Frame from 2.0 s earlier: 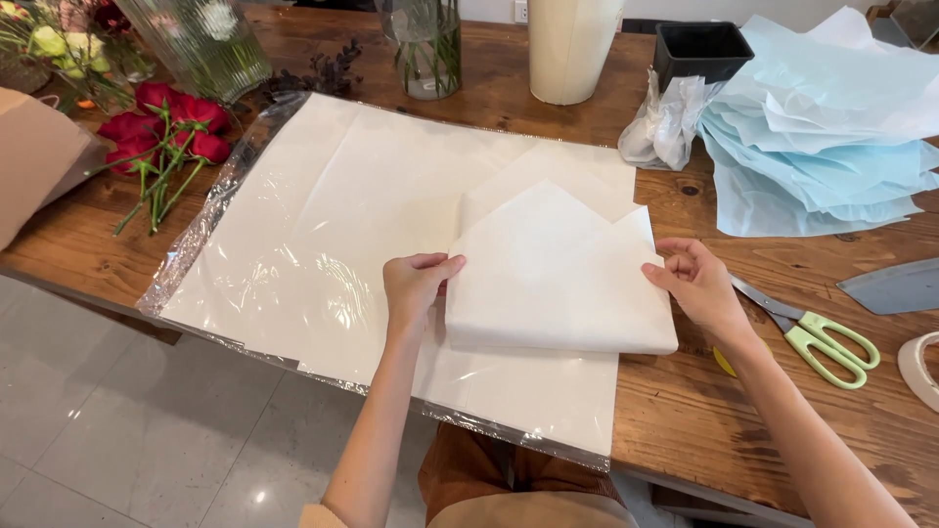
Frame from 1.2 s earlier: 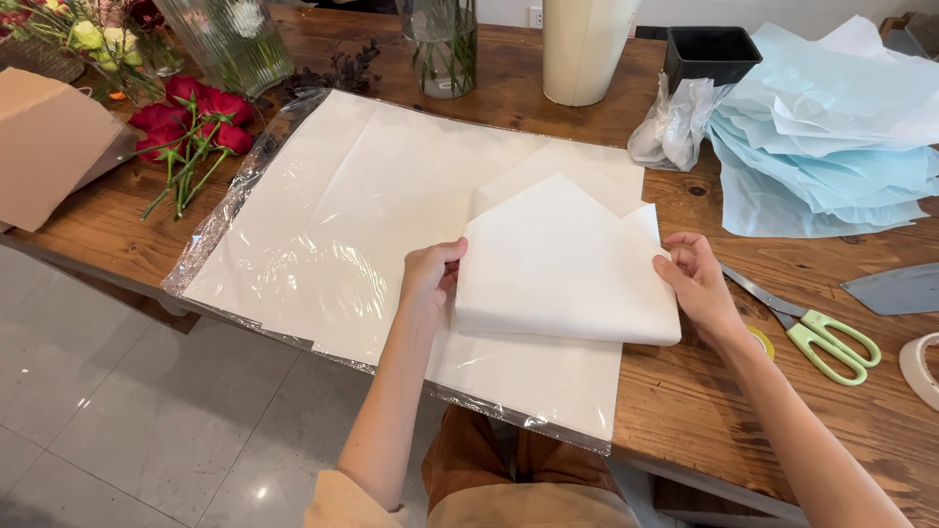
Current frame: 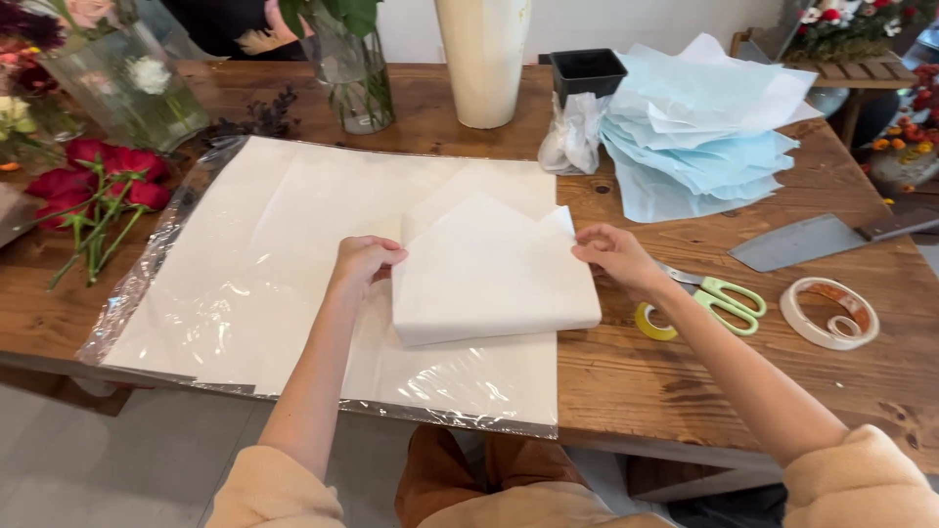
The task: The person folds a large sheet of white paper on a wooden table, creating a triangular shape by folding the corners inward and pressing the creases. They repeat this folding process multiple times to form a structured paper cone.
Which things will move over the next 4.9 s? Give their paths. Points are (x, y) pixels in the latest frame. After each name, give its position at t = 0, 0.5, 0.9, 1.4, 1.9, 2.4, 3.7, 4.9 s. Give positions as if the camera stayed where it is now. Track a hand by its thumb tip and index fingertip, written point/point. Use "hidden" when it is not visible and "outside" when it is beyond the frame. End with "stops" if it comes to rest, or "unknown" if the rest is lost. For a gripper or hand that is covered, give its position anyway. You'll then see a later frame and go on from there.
folded white paper wrap: (490, 264) (490, 257) (483, 228) (491, 230) (489, 218) (478, 181) (492, 221) (491, 220)
left hand: (406, 254)/(398, 248) (404, 259)/(395, 255) (402, 238)/(404, 234) (414, 236)/(424, 229) (411, 233)/(423, 217) (404, 217)/(414, 204) (474, 222)/(478, 228) (480, 211)/(475, 224)
right hand: (575, 251)/(576, 237) (574, 251)/(572, 249) (573, 241)/(563, 230) (572, 233)/(557, 227) (581, 235)/(565, 219) (561, 223)/(545, 209) (540, 211)/(535, 221) (557, 200)/(552, 209)

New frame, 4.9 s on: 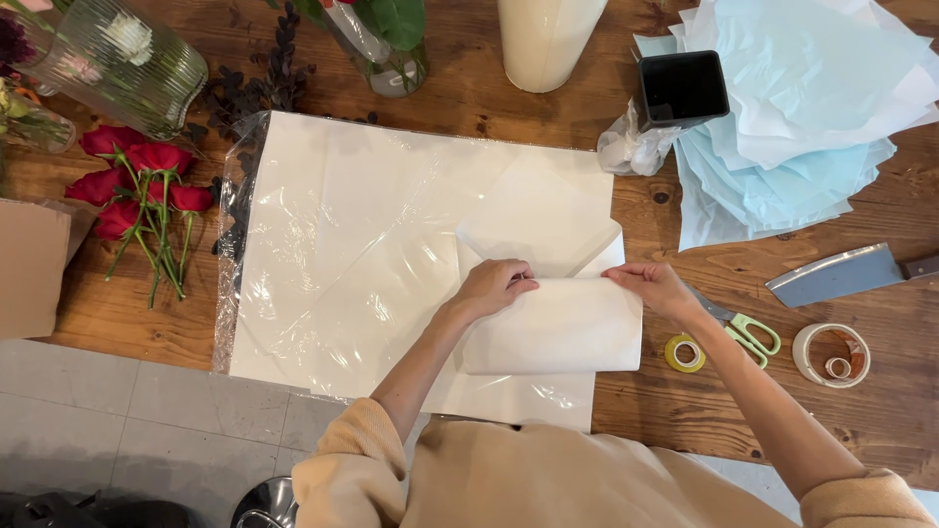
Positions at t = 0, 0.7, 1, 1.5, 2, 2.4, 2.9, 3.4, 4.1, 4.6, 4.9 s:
left hand: (537, 286)/(530, 285) (486, 259)/(486, 257) (471, 291)/(466, 300) (487, 282)/(484, 289) (497, 277)/(489, 274) (499, 274)/(489, 271) (499, 271)/(493, 255) (499, 269)/(500, 260) (454, 320)/(448, 317) (467, 321)/(462, 318) (470, 315)/(462, 314)
right hand: (611, 274)/(604, 273) (559, 281)/(565, 281) (559, 278)/(567, 282) (568, 278)/(574, 268) (598, 286)/(598, 281) (583, 280)/(586, 255) (574, 263)/(569, 245) (578, 264)/(574, 259) (583, 273)/(583, 272) (602, 310)/(638, 286) (618, 298)/(626, 290)

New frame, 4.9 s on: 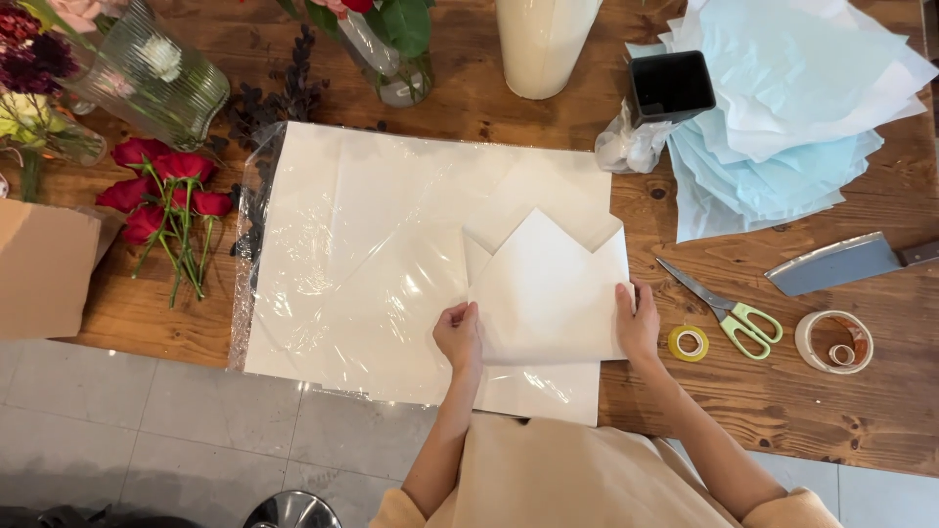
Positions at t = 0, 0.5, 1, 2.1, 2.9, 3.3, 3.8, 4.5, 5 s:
folded white paper wrap: (547, 282) (550, 273) (568, 265) (566, 318) (570, 323) (567, 314) (561, 284) (568, 309) (559, 280)
left hand: (477, 305)/(469, 305) (518, 287)/(474, 289) (513, 292)/(493, 283) (510, 367)/(491, 351) (536, 384)/(507, 355) (533, 372)/(505, 346) (520, 353)/(495, 334) (524, 363)/(495, 346) (522, 362)/(494, 351)
right hand: (620, 286)/(627, 279) (631, 273)/(625, 295) (672, 286)/(641, 289) (599, 334)/(629, 315) (607, 340)/(630, 328) (610, 330)/(629, 321) (631, 291)/(629, 303) (605, 348)/(626, 334) (648, 284)/(627, 292)

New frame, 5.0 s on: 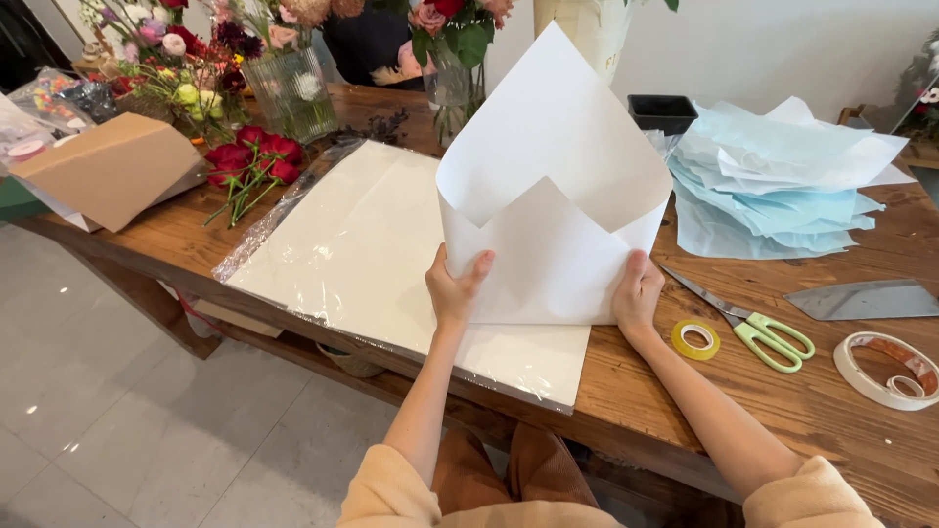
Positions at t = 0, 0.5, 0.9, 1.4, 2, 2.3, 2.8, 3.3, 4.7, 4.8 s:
left hand: (497, 253)/(471, 255) (499, 251)/(472, 256) (498, 255)/(474, 257) (507, 247)/(478, 236) (503, 252)/(470, 250) (502, 248)/(469, 245) (494, 241)/(472, 245) (473, 246)/(465, 261) (483, 264)/(459, 256) (482, 252)/(443, 234)
right hand: (646, 252)/(627, 278) (646, 263)/(645, 276) (649, 267)/(637, 289) (651, 263)/(637, 280) (636, 254)/(636, 246) (584, 267)/(630, 242) (580, 253)/(611, 255) (591, 259)/(620, 261) (595, 257)/(615, 263) (600, 257)/(618, 260)

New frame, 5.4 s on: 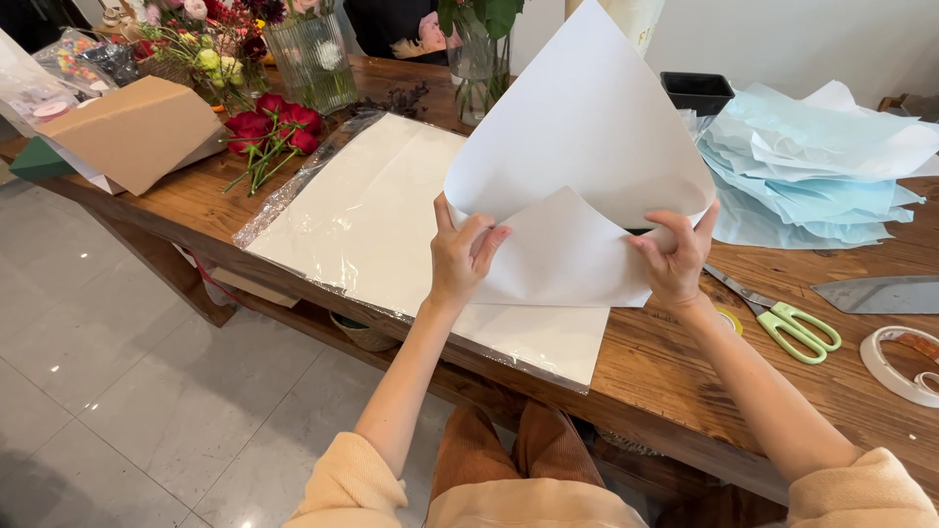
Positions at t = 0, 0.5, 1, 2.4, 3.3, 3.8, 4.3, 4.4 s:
folded white paper wrap: (574, 191) (572, 188) (575, 232) (563, 268) (562, 272) (561, 261) (568, 249) (570, 251)
left hand: (507, 230)/(491, 231) (507, 224)/(489, 232) (522, 201)/(501, 214) (517, 240)/(526, 230) (510, 239)/(521, 233) (517, 224)/(521, 215) (517, 210)/(522, 205) (516, 214)/(523, 205)
right hand: (632, 235)/(650, 216) (624, 236)/(697, 188) (623, 227)/(690, 175) (611, 259)/(606, 255) (612, 262)/(600, 256) (612, 246)/(603, 237) (624, 226)/(617, 220) (629, 225)/(619, 220)

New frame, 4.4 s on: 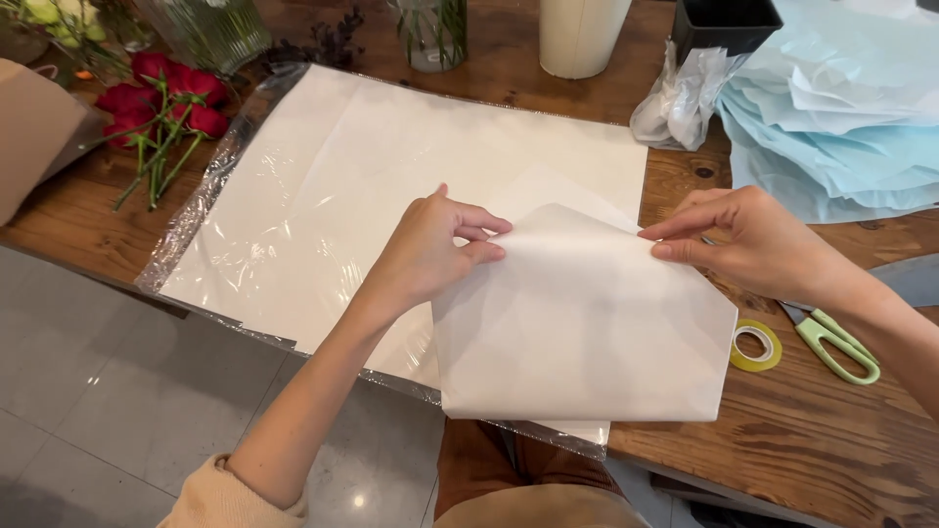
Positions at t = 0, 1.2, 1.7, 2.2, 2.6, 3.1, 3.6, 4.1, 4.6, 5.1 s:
left hand: (502, 253)/(510, 234) (541, 268)/(538, 260) (534, 263)/(530, 262) (536, 265)/(533, 264) (535, 261)/(532, 262) (533, 260)/(531, 262) (532, 264)/(530, 260) (539, 262)/(536, 260) (568, 262)/(571, 260) (513, 257)/(522, 257)
right hand: (656, 253)/(642, 242) (618, 250)/(613, 247) (607, 255)/(603, 247) (601, 251)/(595, 244) (601, 248)/(596, 257) (582, 257)/(581, 272) (580, 266)/(580, 268) stops

